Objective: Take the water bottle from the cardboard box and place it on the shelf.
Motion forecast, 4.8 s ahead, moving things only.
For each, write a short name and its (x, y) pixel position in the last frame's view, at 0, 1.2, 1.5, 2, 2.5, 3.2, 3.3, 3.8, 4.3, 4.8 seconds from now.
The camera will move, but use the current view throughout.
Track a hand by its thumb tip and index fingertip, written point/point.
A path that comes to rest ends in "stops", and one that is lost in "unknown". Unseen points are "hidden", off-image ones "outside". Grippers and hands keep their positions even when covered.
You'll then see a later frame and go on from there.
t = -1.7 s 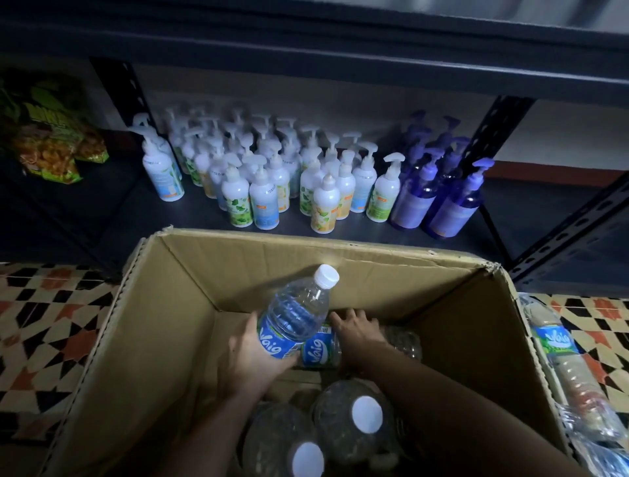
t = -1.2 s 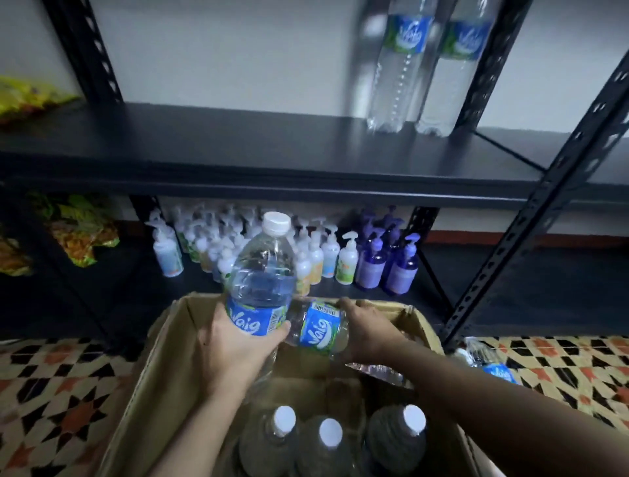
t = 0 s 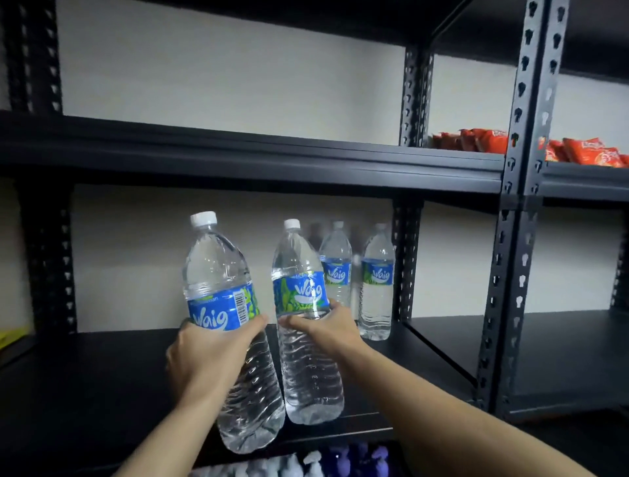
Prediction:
clear water bottle with blue label: (230, 334) (220, 297) (214, 294) (210, 291) (220, 292) (230, 283) stops
clear water bottle with blue label: (305, 323) (288, 281) stops
left hand: (264, 312)/(222, 329) (246, 287)/(217, 293) (241, 287)/(211, 292) (238, 287)/(205, 290) (248, 289)/(212, 289) (252, 280)/(218, 281) (253, 283)/(219, 284) (249, 334)/(221, 325) (246, 329)/(218, 322) (246, 328)/(219, 323)
right hand: (279, 323)/(306, 309) (266, 293)/(293, 280) (264, 293)/(294, 278) (262, 297)/(291, 280) (280, 354)/(292, 348) (276, 359)/(291, 348) stops

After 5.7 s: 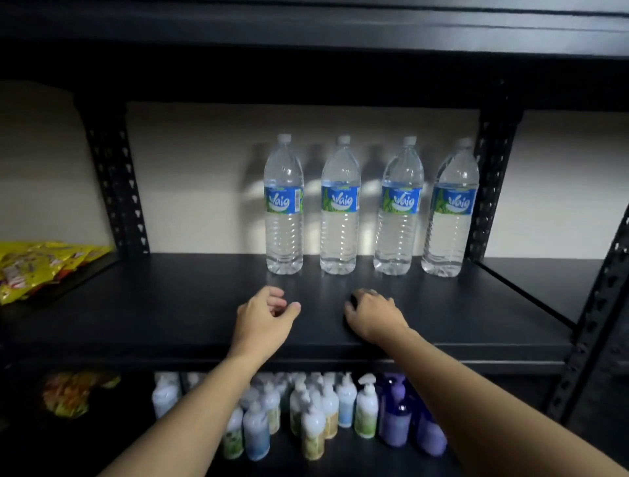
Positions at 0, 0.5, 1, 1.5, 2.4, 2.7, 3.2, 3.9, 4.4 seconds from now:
clear water bottle with blue label: hidden outside outside outside outside outside outside outside (131, 471)
left hand: (297, 302)/(287, 295) outside outside outside outside outside outside outside outside/(120, 428)
right hand: (350, 301)/(355, 302) outside outside outside outside outside outside outside outside/(273, 430)

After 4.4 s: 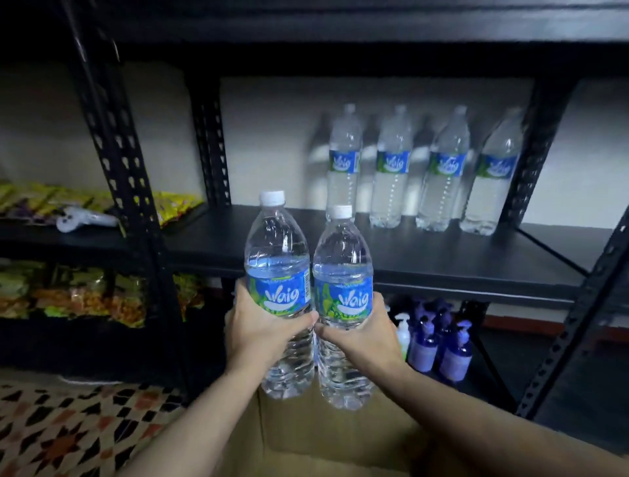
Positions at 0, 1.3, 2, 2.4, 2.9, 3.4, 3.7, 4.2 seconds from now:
clear water bottle with blue label: (281, 298) (223, 167) (229, 162) (228, 167) (236, 167) (241, 158) (241, 166) (242, 167)
clear water bottle with blue label: (343, 307) (292, 167) stops
left hand: (319, 317)/(266, 285) (254, 179)/(211, 160) (257, 171)/(218, 154) (256, 177)/(217, 159) (262, 176)/(225, 161) (262, 167)/(231, 150) (262, 174)/(234, 161) (260, 201)/(235, 189)
right hand: (315, 330)/(350, 299) (274, 169)/(303, 169) (271, 178)/(300, 172) (274, 180)/(301, 171) (277, 213)/(291, 205) (280, 231)/(290, 234) (280, 231)/(290, 234) (280, 229)/(289, 228)

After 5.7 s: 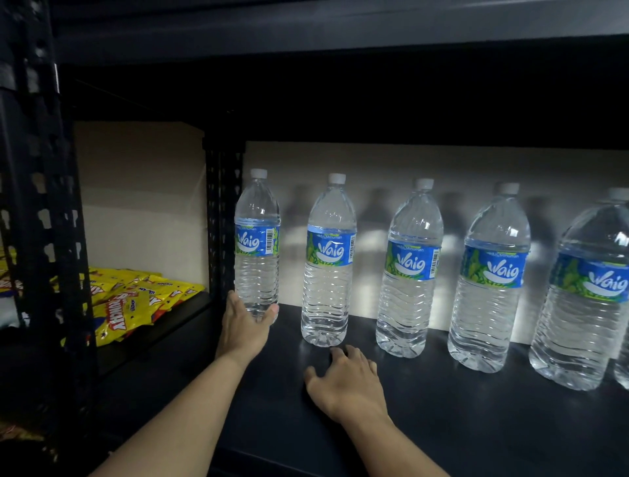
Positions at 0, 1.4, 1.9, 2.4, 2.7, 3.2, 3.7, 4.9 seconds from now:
left hand: (272, 304)/(229, 291) (341, 329)/(302, 318) (331, 354)/(298, 321) outside outside outside outside outside
right hand: (310, 363)/(332, 347) (351, 378)/(368, 352) (354, 380)/(364, 372) outside unknown

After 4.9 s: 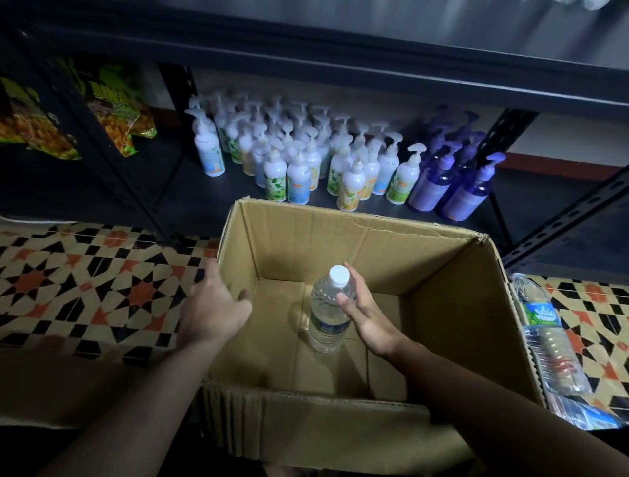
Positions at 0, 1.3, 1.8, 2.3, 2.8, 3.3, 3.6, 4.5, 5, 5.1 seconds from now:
clear water bottle with blue label: (330, 313) (332, 304) (350, 283) (623, 87) outside outside outside outside outside outside
left hand: (246, 290)/(217, 264) (253, 293)/(223, 255) (250, 269)/(217, 249) (442, 61)/(403, 17) outside (595, 25)/(539, 0) stops
right hand: (330, 296)/(339, 265) (314, 326)/(341, 290) (326, 300)/(353, 268) (494, 128)/(555, 79) outside outside outside outside outside outside

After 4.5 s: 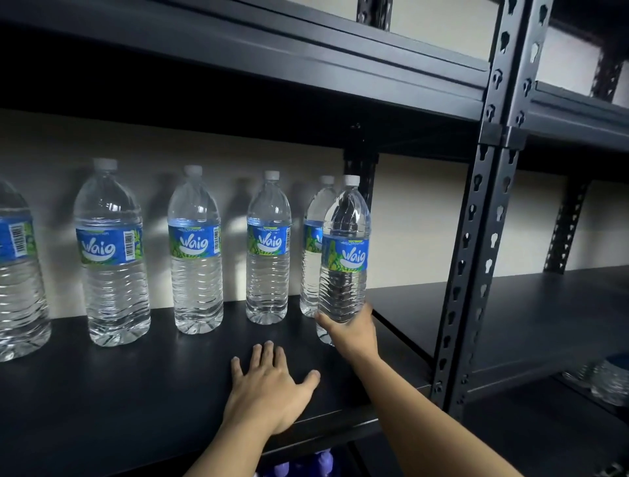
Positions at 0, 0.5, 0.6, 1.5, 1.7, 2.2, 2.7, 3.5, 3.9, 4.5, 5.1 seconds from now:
left hand: (314, 367)/(276, 340) (313, 368)/(277, 340) (314, 367)/(276, 340) (308, 362)/(278, 342) (295, 358)/(287, 360) outside/(226, 438) unknown
right hand: (316, 314)/(350, 302) (313, 310)/(347, 304) (313, 310)/(347, 304) (314, 334)/(357, 314) (335, 355)/(365, 325) (295, 460)/(297, 417) unknown

